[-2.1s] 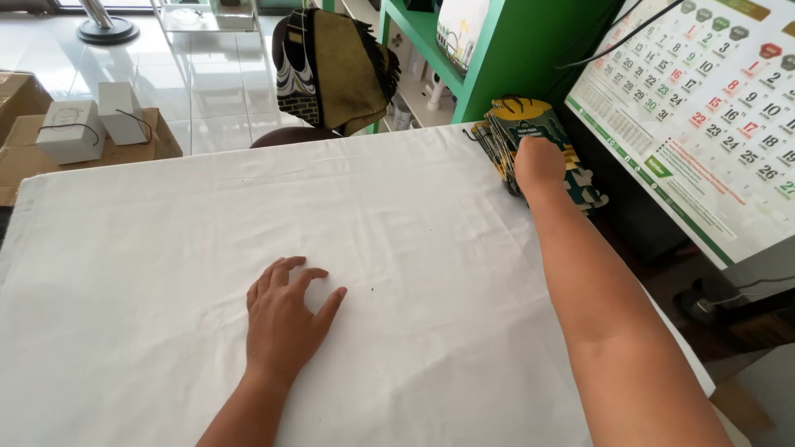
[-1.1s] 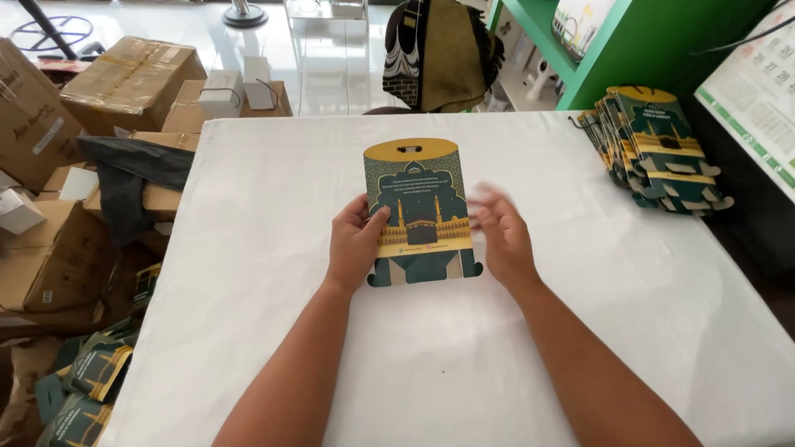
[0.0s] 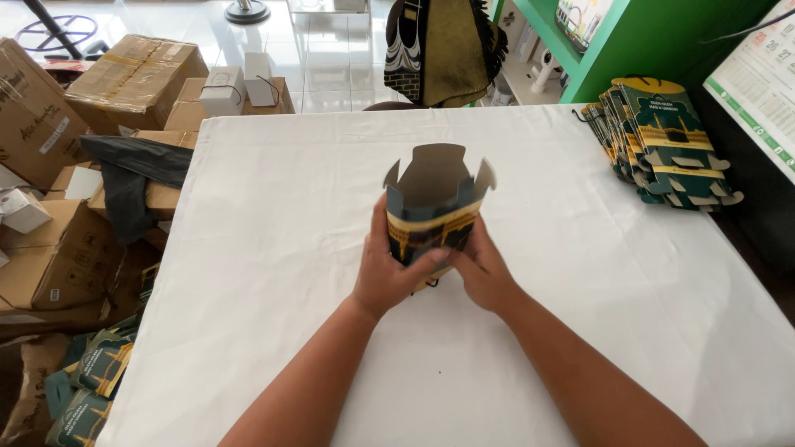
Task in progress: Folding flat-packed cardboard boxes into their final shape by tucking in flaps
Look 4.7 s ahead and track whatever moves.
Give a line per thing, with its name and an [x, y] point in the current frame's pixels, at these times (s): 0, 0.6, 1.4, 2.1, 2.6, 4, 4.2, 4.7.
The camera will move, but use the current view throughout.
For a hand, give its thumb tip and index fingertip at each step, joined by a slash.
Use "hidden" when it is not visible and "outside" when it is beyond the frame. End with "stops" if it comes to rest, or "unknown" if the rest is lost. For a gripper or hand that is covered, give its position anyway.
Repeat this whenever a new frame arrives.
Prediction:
green and gold cardboard gift box: [434, 217] [432, 219] [433, 234] [436, 233] [430, 230] [437, 222] [436, 220] [431, 229]
left hand: [445, 251]/[401, 186] [451, 248]/[399, 196] [402, 232]/[411, 231] [390, 226]/[404, 222] [456, 270]/[439, 220] [429, 262]/[430, 247] [426, 262]/[426, 247] [405, 245]/[387, 199]
right hand: [442, 247]/[447, 193] [427, 239]/[427, 204] [433, 236]/[425, 224] [464, 235]/[476, 224] [451, 260]/[473, 221] [448, 261]/[448, 233] [443, 255]/[441, 247] [439, 258]/[473, 237]

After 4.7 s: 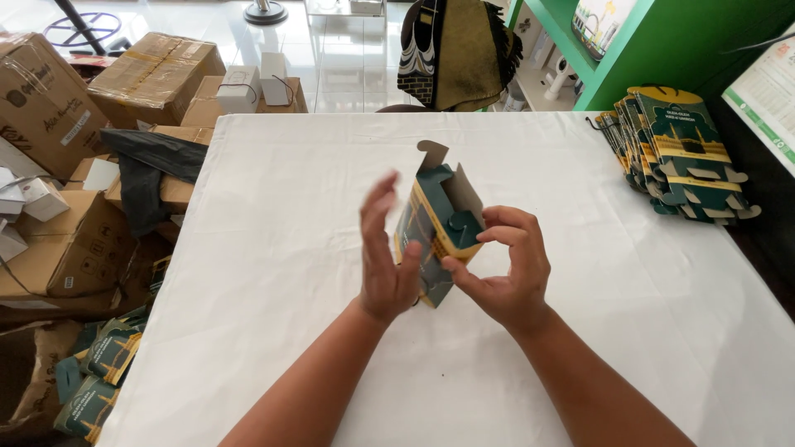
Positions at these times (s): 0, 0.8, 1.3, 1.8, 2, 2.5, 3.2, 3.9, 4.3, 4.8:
green and gold cardboard gift box: [440, 230] [466, 235] [461, 238] [458, 237] [459, 226] [461, 228] [468, 230] [455, 217] [459, 229] [458, 230]
left hand: [413, 245]/[397, 198] [450, 275]/[469, 242] [460, 274]/[459, 242] [452, 262]/[450, 248] [464, 264]/[441, 233] [452, 249]/[444, 232] [456, 251]/[449, 230] [433, 237]/[436, 216] [466, 250]/[460, 232] [463, 250]/[461, 226]
right hand: [447, 259]/[482, 239] [483, 275]/[477, 246] [468, 267]/[475, 250] [470, 258]/[478, 249] [479, 277]/[461, 251] [468, 234]/[477, 231] [474, 239]/[482, 245] [494, 221]/[487, 201] [482, 230]/[491, 213] [477, 229]/[481, 216]

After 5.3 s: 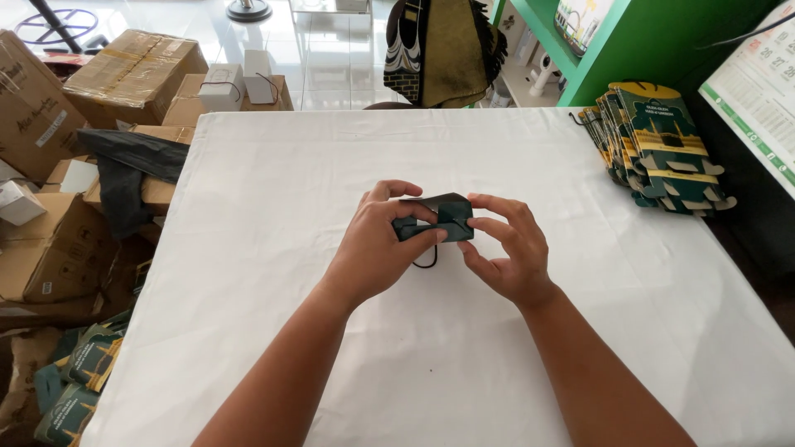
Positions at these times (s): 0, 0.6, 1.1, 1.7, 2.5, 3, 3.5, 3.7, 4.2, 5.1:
green and gold cardboard gift box: [437, 219] [439, 218] [436, 218] [442, 224] [462, 252] [458, 239] [461, 241] [461, 243] [437, 210] [437, 214]
left hand: [440, 235]/[436, 224] [441, 234]/[437, 228] [411, 219]/[404, 199] [447, 265]/[407, 180] [468, 307]/[467, 262] [471, 289]/[448, 244] [473, 291]/[446, 244] [474, 293]/[451, 250] [471, 264]/[417, 210] [427, 229]/[435, 211]
right hand: [457, 239]/[467, 224] [453, 242]/[464, 222] [472, 227]/[475, 201] [436, 272]/[458, 213] [495, 218]/[488, 214] [458, 236]/[464, 209] [471, 226]/[478, 215] [475, 224]/[471, 219] [442, 249]/[490, 177] [469, 237]/[450, 208]

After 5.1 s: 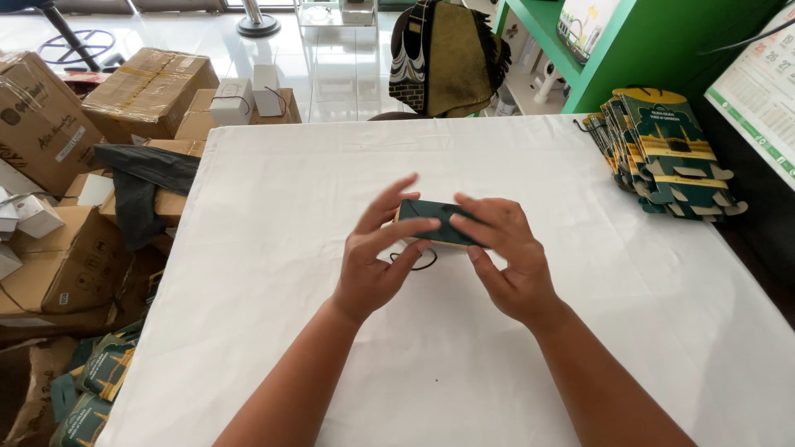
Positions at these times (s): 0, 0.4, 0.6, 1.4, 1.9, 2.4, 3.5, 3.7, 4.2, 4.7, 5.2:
green and gold cardboard gift box: [440, 225] [441, 237] [441, 236] [472, 184] [434, 236] [423, 242] [427, 243] [426, 243] [420, 242] [429, 244] [430, 242]
left hand: [430, 239]/[437, 221] [434, 244]/[421, 228] [432, 244]/[416, 229] [437, 244]/[391, 194] [448, 270]/[403, 202] [446, 267]/[399, 220] [443, 264]/[405, 234] [435, 264]/[407, 220] [445, 264]/[403, 218] [425, 247]/[421, 218] [413, 239]/[414, 229]
right hand: [472, 247]/[452, 218] [467, 247]/[468, 236] [466, 245]/[473, 235] [476, 216]/[473, 195] [430, 276]/[439, 225] [443, 267]/[456, 202] [471, 193]/[473, 177] [486, 113]/[500, 111] [442, 240]/[433, 223] [448, 242]/[440, 214] [454, 244]/[441, 223]

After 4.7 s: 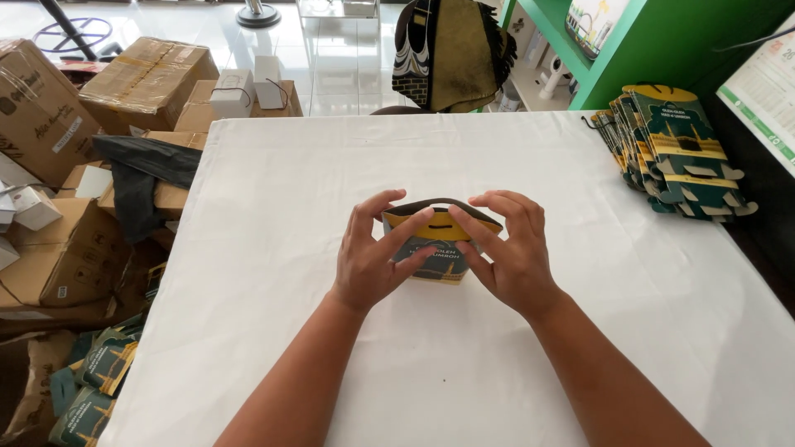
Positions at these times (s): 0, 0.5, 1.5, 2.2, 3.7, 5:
green and gold cardboard gift box: [439, 242] [440, 240] [446, 238] [423, 233] [445, 249] [444, 268]
left hand: [434, 245]/[431, 215] [422, 237]/[423, 227] [421, 227]/[394, 208] [420, 230]/[414, 211] [409, 234]/[431, 238] [430, 253]/[425, 219]
right hand: [458, 240]/[450, 212] [463, 242]/[450, 221] [462, 252]/[513, 214] [458, 257]/[503, 205] [497, 233]/[465, 224] [453, 214]/[452, 196]

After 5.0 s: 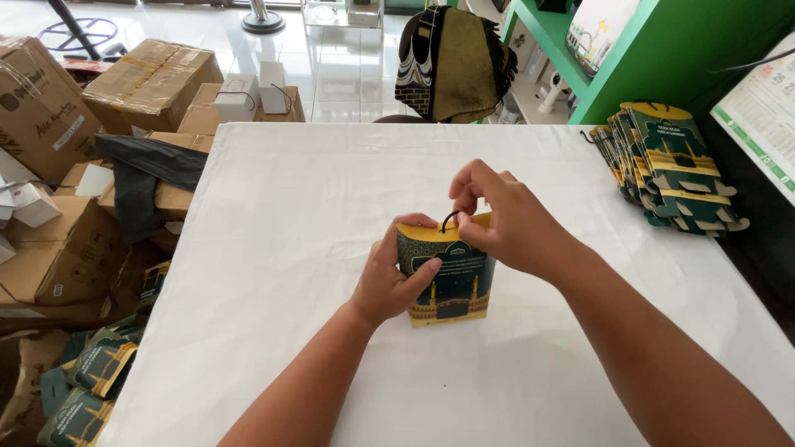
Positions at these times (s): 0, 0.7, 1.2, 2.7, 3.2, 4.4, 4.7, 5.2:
green and gold cardboard gift box: [448, 273] [434, 258] [436, 228] [19, 272] hidden hidden hidden hidden
green and gold cardboard gift box: [678, 159] [678, 159] [678, 159] [678, 159] [678, 159] [678, 159] [684, 139] [674, 59]
left hand: [435, 258]/[430, 225] [405, 229]/[409, 203] [404, 216]/[384, 212] outside/[9, 296] [43, 304]/[41, 311] [436, 266]/[433, 245] [436, 266]/[433, 246] [441, 259]/[434, 232]
right hand: [459, 221]/[458, 203] [466, 188]/[493, 129] [476, 242]/[493, 209] [447, 316]/[431, 259] [431, 316]/[414, 270] [638, 156]/[670, 132] [634, 161]/[652, 152] [678, 102]/[678, 102]

